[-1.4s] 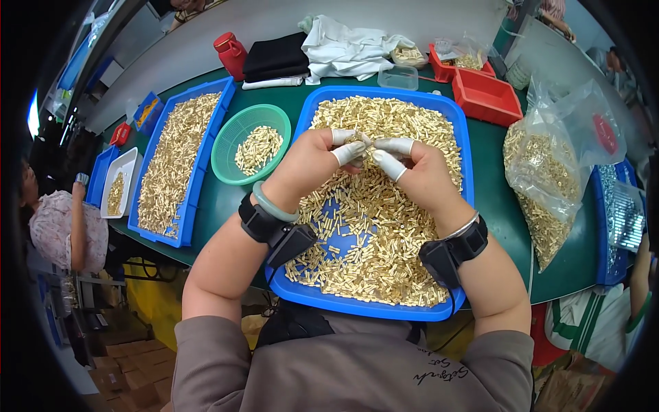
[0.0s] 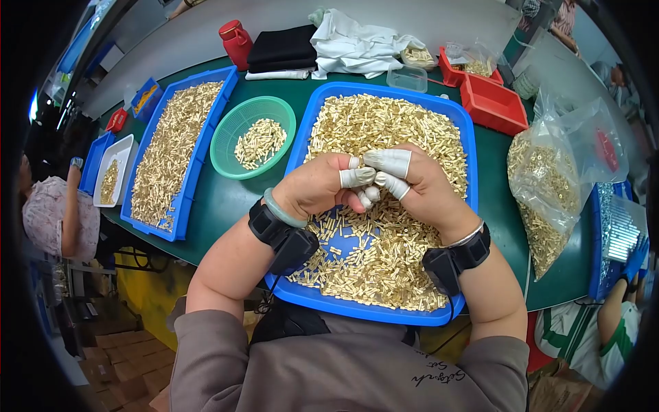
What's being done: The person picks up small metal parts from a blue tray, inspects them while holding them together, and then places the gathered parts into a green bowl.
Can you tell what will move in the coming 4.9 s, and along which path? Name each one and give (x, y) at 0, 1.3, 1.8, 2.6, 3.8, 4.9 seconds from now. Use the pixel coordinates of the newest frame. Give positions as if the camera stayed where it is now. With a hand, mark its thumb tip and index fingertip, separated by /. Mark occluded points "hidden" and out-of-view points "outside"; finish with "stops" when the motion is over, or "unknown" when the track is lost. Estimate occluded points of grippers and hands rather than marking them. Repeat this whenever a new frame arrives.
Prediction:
left hand: (369, 168)/(379, 179) (371, 170)/(380, 182) (374, 170)/(385, 175) (381, 180)/(393, 183) (376, 167)/(389, 165) (381, 185)/(392, 186)
right hand: (383, 178)/(369, 160) (386, 182)/(366, 159) (379, 189)/(370, 156) (384, 192)/(375, 163) (386, 178)/(380, 155) (383, 193)/(374, 165)

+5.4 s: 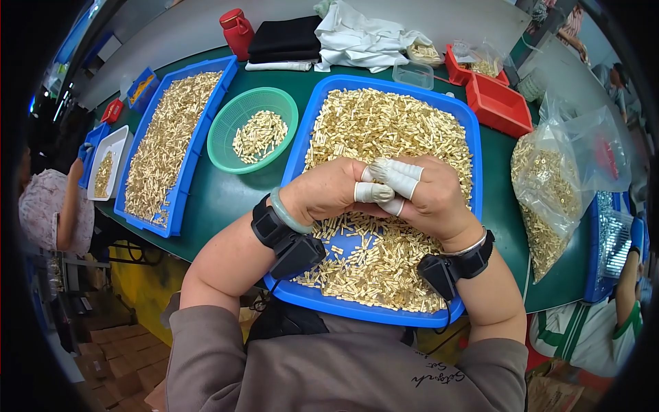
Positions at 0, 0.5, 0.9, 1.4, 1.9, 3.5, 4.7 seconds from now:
left hand: (387, 189)/(399, 190) (386, 176)/(397, 179) (382, 170)/(395, 173) (380, 163)/(396, 161) (383, 172)/(396, 171) (389, 187)/(398, 189) (390, 191)/(398, 183)
right hand: (387, 195)/(379, 171) (386, 188)/(381, 158) (382, 194)/(377, 161) (392, 177)/(390, 155) (390, 184)/(384, 155) (387, 191)/(382, 163) (389, 188)/(384, 150)

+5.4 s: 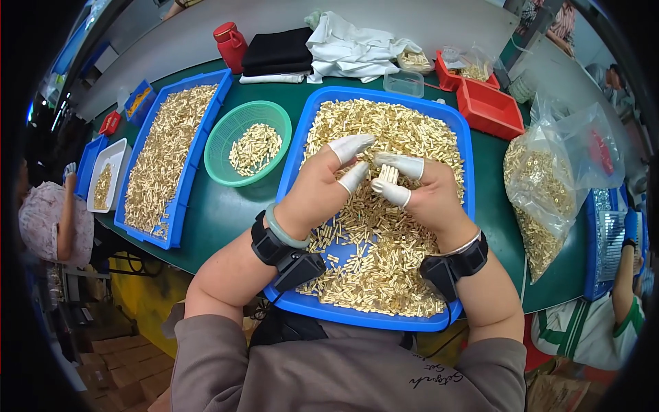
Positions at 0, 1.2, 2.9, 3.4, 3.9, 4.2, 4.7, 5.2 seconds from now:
bunch of small brass parts: (388, 175) (373, 182) (371, 167) (371, 167) (374, 170) (373, 168) hidden hidden
left hand: (374, 174)/(379, 157) (378, 195)/(384, 185) (376, 178)/(381, 163) (374, 176)/(380, 165) (374, 180)/(379, 175) (377, 179)/(382, 180) (261, 137)/(261, 120) (326, 181)/(338, 169)

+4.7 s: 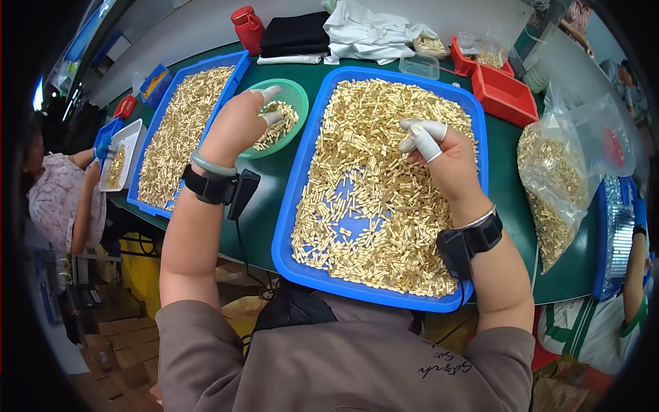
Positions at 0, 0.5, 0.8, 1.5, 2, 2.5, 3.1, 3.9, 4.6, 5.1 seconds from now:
bunch of small brass parts: hidden hidden hidden hidden (389, 140) (389, 147) (389, 156) (385, 152) (387, 158) (396, 161)
left hand: (281, 112)/(281, 97) (343, 157)/(355, 146) (354, 161)/(352, 160) (360, 144)/(357, 138) (385, 137)/(395, 137) (382, 139)/(395, 148) (382, 151)/(394, 162) (384, 151)/(396, 160) (391, 161)/(402, 170) (397, 171)/(406, 163)
right hand: (414, 132)/(401, 125) (411, 134)/(400, 128) (406, 136)/(395, 129) (398, 147)/(390, 137) (398, 155)/(395, 146) (402, 151)/(396, 134) (399, 160)/(388, 142) (394, 166)/(383, 140) (392, 179)/(387, 146) (398, 167)/(391, 130)

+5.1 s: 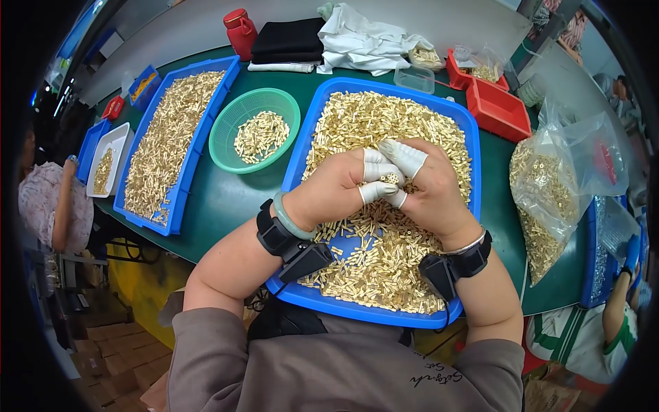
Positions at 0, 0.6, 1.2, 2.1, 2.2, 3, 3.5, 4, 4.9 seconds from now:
bunch of small brass parts: (389, 179) (389, 177) (398, 175) (386, 170) (384, 167) (283, 123) hidden hidden hidden
left hand: (390, 190)/(400, 182) (390, 188)/(397, 183) (393, 176)/(414, 153) (386, 181)/(396, 171) (386, 181)/(395, 172) (299, 138)/(301, 119) (325, 157)/(351, 151) (339, 161)/(336, 158) (381, 164)/(389, 169)
right hand: (390, 185)/(385, 148) (391, 185)/(387, 152) (393, 187)/(388, 170) (417, 149)/(401, 147) (417, 148)/(402, 145) (412, 148)/(398, 143) (405, 151)/(392, 147) (399, 157)/(387, 151) (390, 173)/(384, 147)

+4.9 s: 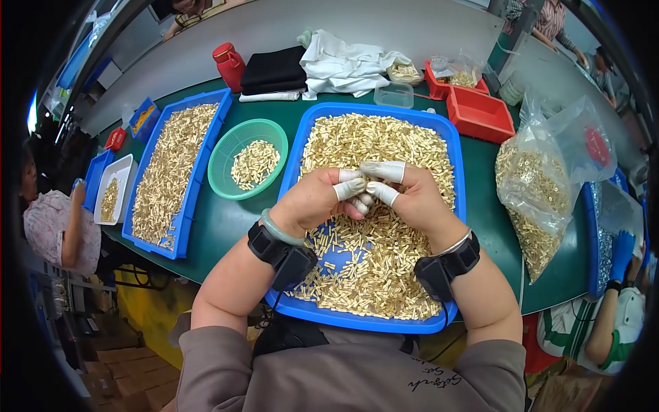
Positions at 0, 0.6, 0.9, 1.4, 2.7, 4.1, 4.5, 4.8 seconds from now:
left hand: (363, 182)/(373, 186) (363, 185)/(373, 193) (356, 187)/(369, 194) (358, 190)/(370, 197) (373, 203)/(379, 201) (371, 196)/(381, 188) (373, 199)/(393, 184) (369, 196)/(380, 183)
right hand: (373, 190)/(366, 166) (374, 193)/(363, 174) (375, 191)/(362, 174) (369, 200)/(356, 177) (373, 204)/(365, 172) (378, 200)/(370, 175) (374, 212)/(366, 198) (395, 166)/(382, 161)

